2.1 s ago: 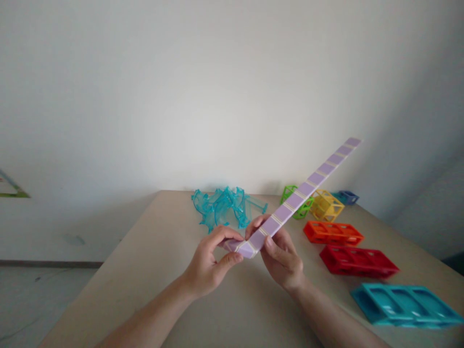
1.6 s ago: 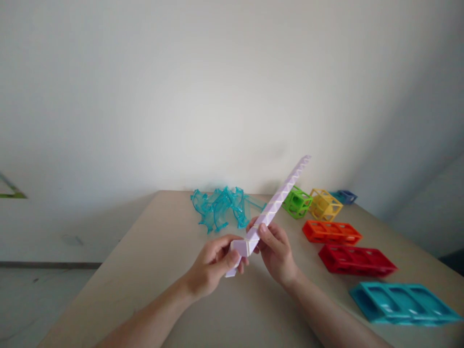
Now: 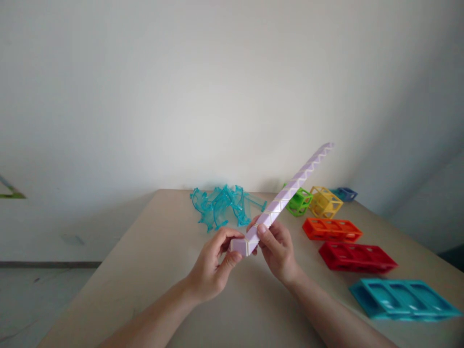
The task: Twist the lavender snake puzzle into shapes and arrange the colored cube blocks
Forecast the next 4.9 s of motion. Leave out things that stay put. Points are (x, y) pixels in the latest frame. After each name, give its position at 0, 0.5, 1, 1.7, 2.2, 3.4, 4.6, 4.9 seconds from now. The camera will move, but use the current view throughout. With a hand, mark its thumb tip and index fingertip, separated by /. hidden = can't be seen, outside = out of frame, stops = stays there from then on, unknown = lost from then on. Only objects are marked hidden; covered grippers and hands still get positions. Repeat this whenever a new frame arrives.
lavender snake puzzle: (280, 202) (286, 200) (277, 205) (258, 215) (255, 215) (308, 233) (302, 235) (311, 231)
left hand: (241, 254)/(243, 241) (245, 253)/(240, 243) (242, 256)/(241, 244) (242, 251)/(240, 235) (235, 241)/(232, 227) (236, 243)/(233, 237) (226, 223)/(230, 224) (230, 227)/(227, 228)
right hand: (260, 225)/(252, 229) (255, 228)/(250, 231) (257, 226)/(251, 230) (255, 225)/(250, 239) (256, 224)/(250, 240) (251, 237)/(250, 228) (252, 236)/(246, 227) (257, 238)/(249, 233)

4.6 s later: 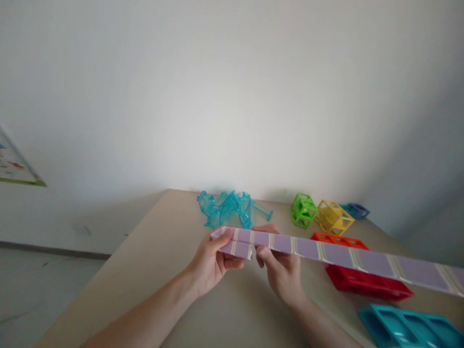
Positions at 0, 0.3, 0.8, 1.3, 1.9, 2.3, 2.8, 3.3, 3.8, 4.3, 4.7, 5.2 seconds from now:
lavender snake puzzle: (312, 249) (322, 247) (281, 215) (287, 216) (285, 224) (289, 234) (297, 227) (276, 226) (286, 253) (282, 236) (292, 248) (267, 251)
left hand: (234, 229)/(237, 230) (238, 233)/(234, 234) (251, 265)/(246, 253) (255, 261)/(246, 249) (246, 244)/(246, 240) (245, 237)/(247, 241) (245, 242)/(253, 247) (251, 252)/(256, 241) (246, 247)/(251, 240) (243, 247)/(247, 228) (246, 246)/(246, 232) (251, 242)/(256, 245)
right hand: (260, 245)/(254, 236) (265, 248)/(257, 242) (270, 237)/(255, 239) (264, 244)/(253, 235) (257, 241)/(255, 235) (254, 243)/(254, 233) (257, 244)/(253, 235) (260, 239)/(256, 236) (249, 239)/(257, 241) (267, 228)/(262, 244) (270, 231)/(269, 240) (251, 245)/(256, 234)

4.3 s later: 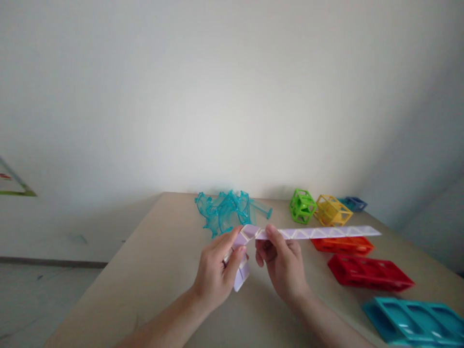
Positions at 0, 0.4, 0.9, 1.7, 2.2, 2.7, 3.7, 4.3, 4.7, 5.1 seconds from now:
lavender snake puzzle: (283, 234) (294, 246) (268, 250) (247, 242) (255, 247) (265, 226) (267, 225) (270, 230) (263, 246) (263, 228)
left hand: (243, 248)/(247, 228) (246, 247)/(246, 232) (251, 242)/(256, 244) (231, 230)/(231, 220) (228, 240)/(234, 254) (243, 240)/(250, 236) (243, 237)/(249, 240) (240, 245)/(254, 250) (249, 257)/(258, 266) (242, 238)/(241, 237)
right hand: (268, 227)/(263, 244) (270, 230)/(269, 239) (252, 245)/(256, 233) (243, 250)/(238, 235) (273, 265)/(256, 273) (277, 222)/(258, 221) (266, 230)/(265, 221) (272, 231)/(264, 225) (277, 239)/(258, 229) (263, 229)/(262, 222)

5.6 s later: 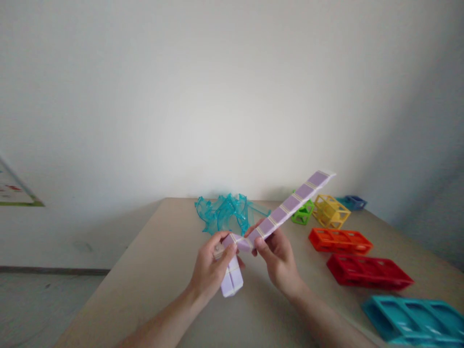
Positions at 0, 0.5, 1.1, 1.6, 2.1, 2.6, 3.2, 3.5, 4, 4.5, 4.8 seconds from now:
lavender snake puzzle: (261, 232) (264, 236) (266, 235) (257, 247) (233, 250) (232, 248) (236, 252) (239, 257) (238, 255) (242, 256) (243, 256)
left hand: (237, 243)/(236, 239) (235, 238)/(238, 245) (234, 241)/(242, 246) (230, 234)/(239, 240) (212, 223)/(217, 224) (213, 224)/(218, 221) (222, 228)/(225, 227) (227, 234)/(229, 225) (229, 233)/(231, 233) (224, 235)/(228, 239) (221, 233)/(229, 240)
right hand: (256, 236)/(255, 231) (254, 243)/(256, 233) (256, 243)/(255, 232) (245, 253)/(259, 244) (244, 251)/(233, 248) (233, 256)/(232, 239) (233, 253)/(233, 231) (233, 263)/(228, 232) (232, 260)/(231, 231) (236, 263)/(232, 232) (237, 263)/(233, 232)

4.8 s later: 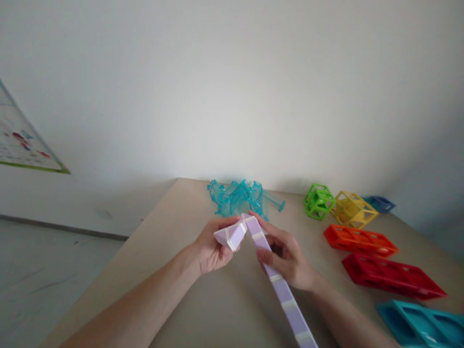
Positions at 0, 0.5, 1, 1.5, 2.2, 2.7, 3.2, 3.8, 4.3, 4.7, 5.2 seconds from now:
lavender snake puzzle: (260, 242) (256, 251) (259, 256) (259, 251) (255, 255) (253, 252) (250, 248) (245, 256) (244, 232) (238, 236) (240, 229)
left hand: (238, 216)/(246, 224) (238, 212)/(237, 226) (241, 226)/(254, 223) (243, 226)/(252, 229) (245, 231)/(246, 239) (244, 232)/(247, 237) (249, 242)/(247, 242) (240, 216)/(243, 222) (231, 203)/(235, 201) (226, 203)/(247, 210) (226, 207)/(238, 207)
right hand: (254, 248)/(249, 217) (251, 238)/(241, 254) (252, 241)/(246, 260) (256, 243)/(249, 259) (249, 241)/(247, 267) (246, 246)/(250, 263) (247, 247)/(260, 271) (249, 246)/(242, 249) (248, 237)/(245, 247) (241, 243)/(246, 266) (249, 234)/(244, 250)

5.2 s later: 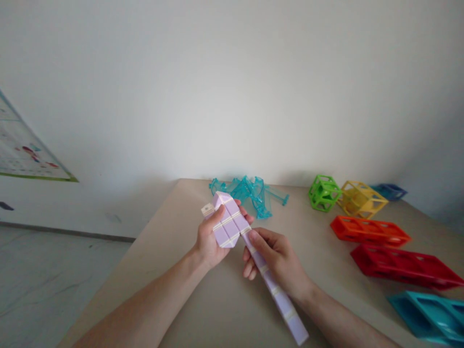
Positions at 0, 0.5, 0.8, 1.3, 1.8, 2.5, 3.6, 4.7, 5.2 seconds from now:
lavender snake puzzle: (241, 226) (238, 238) (237, 237) (256, 234) (261, 235) (240, 259) (238, 234) (258, 264) (253, 257)
left hand: (225, 204)/(238, 204) (226, 206)/(250, 216) (224, 201)/(249, 211) (217, 195)/(225, 190) (245, 234)/(238, 224) (251, 236)/(252, 228) (229, 202)/(239, 215) (231, 203)/(238, 206) (252, 231)/(256, 233)
right hand: (249, 231)/(246, 246) (247, 247)/(250, 276) (250, 254)/(246, 263) (259, 227)/(251, 243) (261, 228)/(253, 245) (254, 243)/(260, 256) (257, 234)/(250, 228) (273, 219)/(268, 214) (277, 219)/(269, 204)

